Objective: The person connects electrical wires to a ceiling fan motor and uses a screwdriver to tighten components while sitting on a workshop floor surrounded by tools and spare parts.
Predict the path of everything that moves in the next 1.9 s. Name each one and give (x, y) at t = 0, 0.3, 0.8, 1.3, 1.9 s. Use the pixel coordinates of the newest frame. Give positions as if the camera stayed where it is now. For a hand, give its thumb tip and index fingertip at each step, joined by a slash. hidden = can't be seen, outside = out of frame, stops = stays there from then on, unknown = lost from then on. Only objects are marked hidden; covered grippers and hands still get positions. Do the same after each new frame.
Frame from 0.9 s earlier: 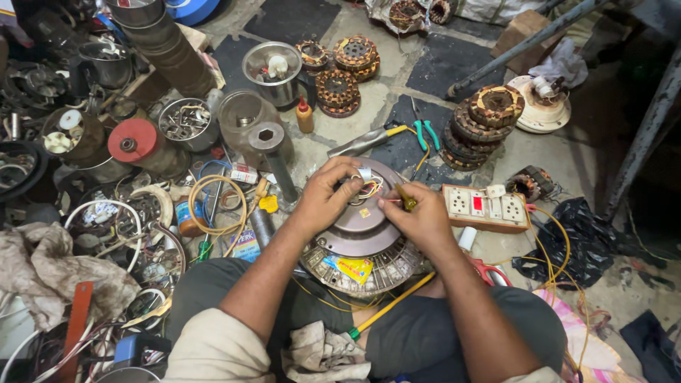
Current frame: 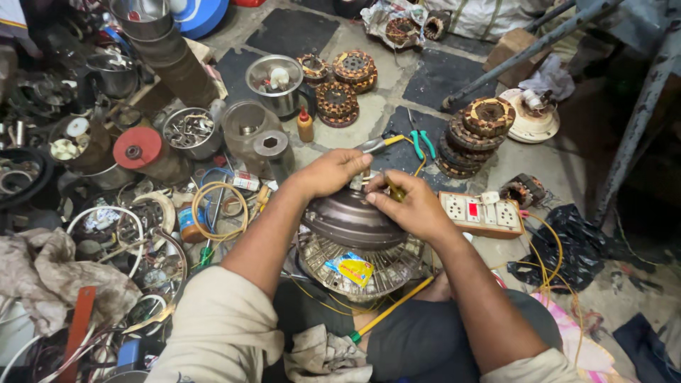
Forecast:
small screwdriver with olive-yellow handle: (395, 189) (391, 189) (390, 188) (390, 178) (382, 180)
left hand: (369, 161)/(367, 173) (372, 158)/(370, 170) (368, 158)/(370, 171) (359, 155)/(361, 173) (355, 154)/(356, 173)
right hand: (369, 196)/(369, 191) (367, 196)/(363, 189) (368, 203)/(363, 199) (365, 188)/(369, 189) (359, 186)/(357, 182)

